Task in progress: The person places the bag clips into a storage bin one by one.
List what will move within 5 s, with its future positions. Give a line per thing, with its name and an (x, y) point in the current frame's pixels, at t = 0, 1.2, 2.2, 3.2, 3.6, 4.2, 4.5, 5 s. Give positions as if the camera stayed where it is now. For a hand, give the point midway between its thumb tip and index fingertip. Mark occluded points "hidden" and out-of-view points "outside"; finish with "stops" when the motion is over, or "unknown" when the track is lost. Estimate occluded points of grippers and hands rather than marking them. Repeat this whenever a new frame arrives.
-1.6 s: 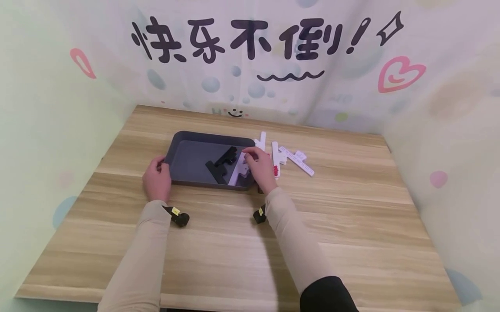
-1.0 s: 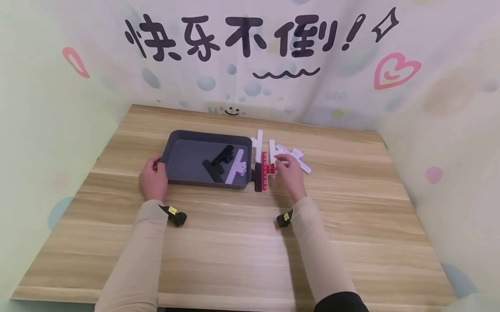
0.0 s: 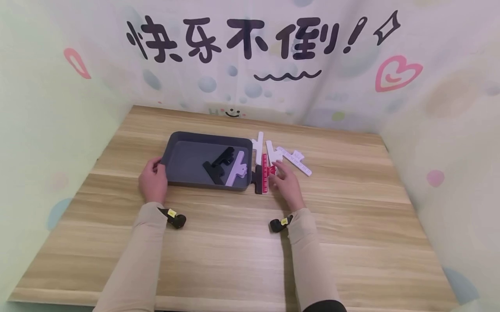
red and white patterned bag clip: (266, 173) (268, 173) (267, 174) (265, 183) (266, 188) (270, 186) (274, 179) (269, 169)
right hand: (270, 168) (271, 172) (270, 173) (268, 180) (268, 182) (274, 181) (280, 178) (277, 170)

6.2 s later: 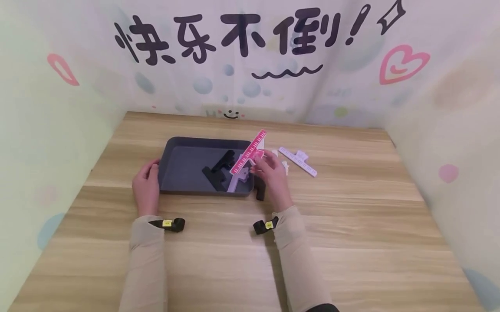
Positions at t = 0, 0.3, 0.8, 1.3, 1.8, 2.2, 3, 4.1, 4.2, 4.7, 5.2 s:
red and white patterned bag clip: (250, 153) (232, 154) (213, 160) (212, 160) (209, 165) (208, 168) (187, 175) stops
right hand: (257, 155) (238, 154) (220, 159) (219, 159) (214, 164) (210, 169) (209, 175) (247, 155) (254, 154) (282, 152) (297, 156)

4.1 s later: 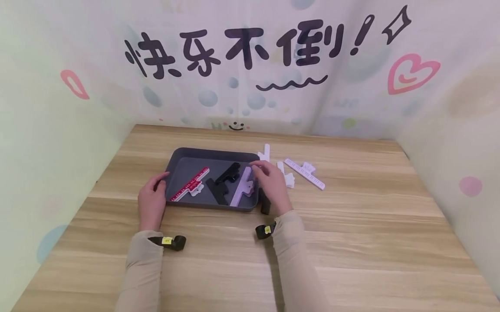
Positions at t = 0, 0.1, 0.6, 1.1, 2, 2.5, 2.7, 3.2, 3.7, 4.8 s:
right hand: (251, 165) (258, 164) (287, 162) (303, 167) (289, 179) (289, 179) (290, 178) (290, 175) (291, 174) (290, 165)

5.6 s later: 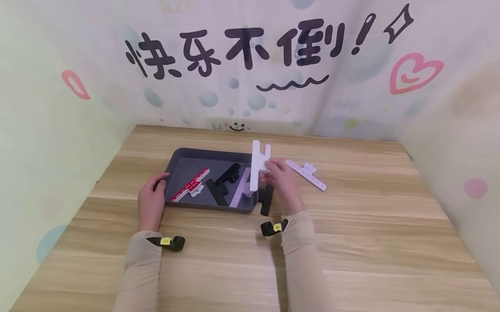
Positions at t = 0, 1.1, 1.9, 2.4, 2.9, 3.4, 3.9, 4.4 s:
large white bag clip: (256, 165) (226, 165) (217, 181) (214, 182) (206, 185) stops
right hand: (265, 162) (232, 171) (221, 180) (219, 181) (216, 184) (218, 182) (223, 175) (249, 165)

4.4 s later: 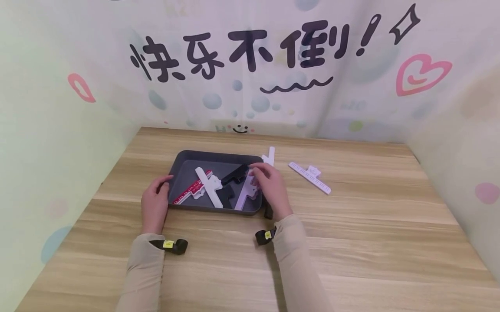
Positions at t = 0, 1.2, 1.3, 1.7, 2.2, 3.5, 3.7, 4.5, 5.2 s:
pale lavender bag clip with printed markings: (310, 177) (310, 177) (310, 177) (309, 176) (308, 176) (296, 179) (294, 178) (292, 179) (292, 188)
right hand: (252, 167) (319, 168) (319, 169) (317, 170) (312, 169) (300, 174) (298, 173) (297, 176) (298, 182)

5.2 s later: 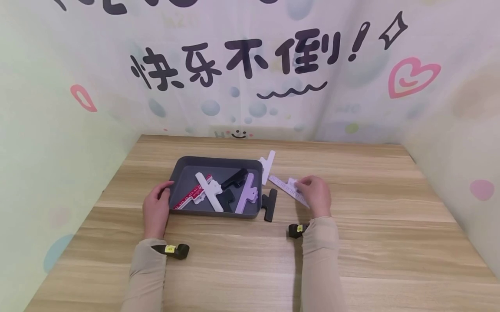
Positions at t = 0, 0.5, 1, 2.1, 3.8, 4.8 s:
pale lavender bag clip with printed markings: (290, 190) (288, 191) (289, 190) (287, 186) (278, 174) (258, 179)
right hand: (296, 184) (293, 184) (295, 182) (294, 176) (286, 172) (266, 176)

